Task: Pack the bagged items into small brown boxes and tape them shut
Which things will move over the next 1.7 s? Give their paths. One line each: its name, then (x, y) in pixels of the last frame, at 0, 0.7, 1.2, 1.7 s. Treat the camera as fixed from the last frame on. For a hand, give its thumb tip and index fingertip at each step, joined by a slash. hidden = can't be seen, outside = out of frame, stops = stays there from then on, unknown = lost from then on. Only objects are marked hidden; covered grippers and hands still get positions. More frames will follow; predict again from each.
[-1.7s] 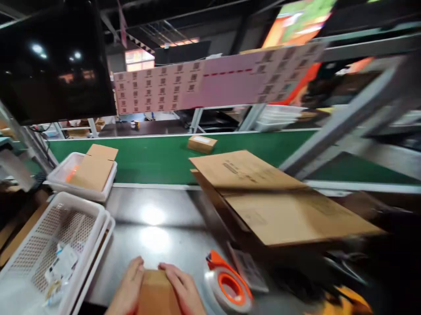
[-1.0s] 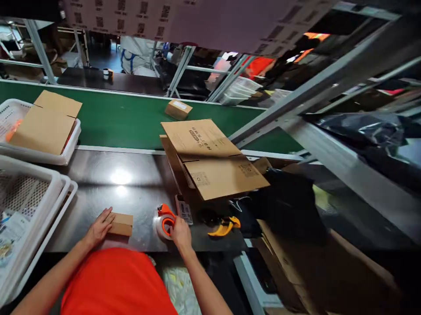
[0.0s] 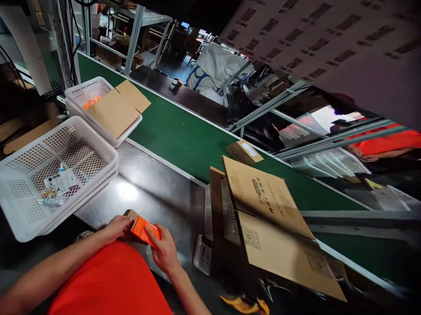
orange tape dispenser: (144, 230) (142, 226) (141, 226) (155, 235)
left hand: (133, 216)/(133, 224) (125, 208)/(126, 217) (125, 209)/(126, 208) (139, 207)/(135, 212)

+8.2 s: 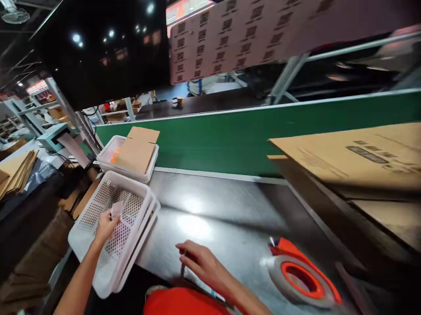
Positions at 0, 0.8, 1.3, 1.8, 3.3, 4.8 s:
white shipping label: (116, 210) (104, 237) stops
left hand: (120, 215)/(120, 217) (146, 239)/(145, 238) (208, 301)/(198, 280) (193, 295)/(202, 288) (185, 288)/(196, 271) (195, 297)/(195, 273)

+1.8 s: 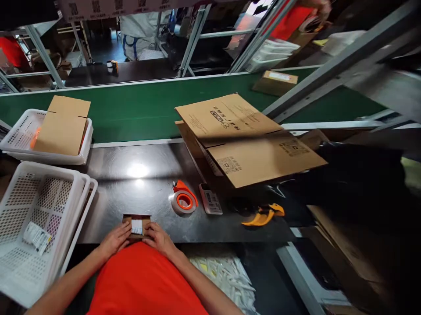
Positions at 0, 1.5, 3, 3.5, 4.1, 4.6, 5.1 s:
small brown cardboard box: (137, 227) (135, 229) (134, 230) (138, 229) (139, 229) (129, 233) hidden
orange tape dispenser: (184, 199) (184, 199) (184, 199) (184, 199) (158, 219) (138, 228) (139, 231)
left hand: (128, 241)/(134, 233) (122, 239)/(130, 222) (129, 241)/(129, 224) (129, 237)/(132, 220) (129, 236)/(134, 221) (121, 225)/(127, 227) unknown
right hand: (143, 240)/(143, 238) (147, 235)/(144, 235) (144, 238)/(140, 225) (148, 230)/(143, 213) (165, 223)/(159, 211) (151, 233)/(137, 224) (155, 238)/(139, 227)

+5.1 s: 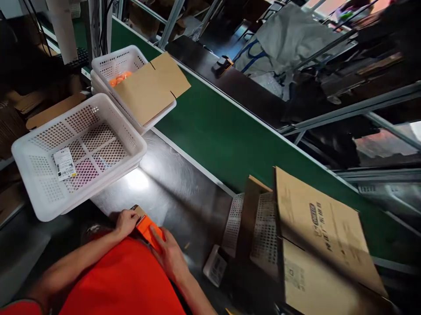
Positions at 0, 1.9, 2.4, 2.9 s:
small brown cardboard box: hidden (148, 229) (146, 219) (143, 209)
orange tape dispenser: (149, 230) (163, 243) (165, 243) (173, 253)
right hand: (155, 246)/(150, 226) (165, 256)/(162, 237) (162, 256)/(161, 234) (171, 266)/(170, 245)

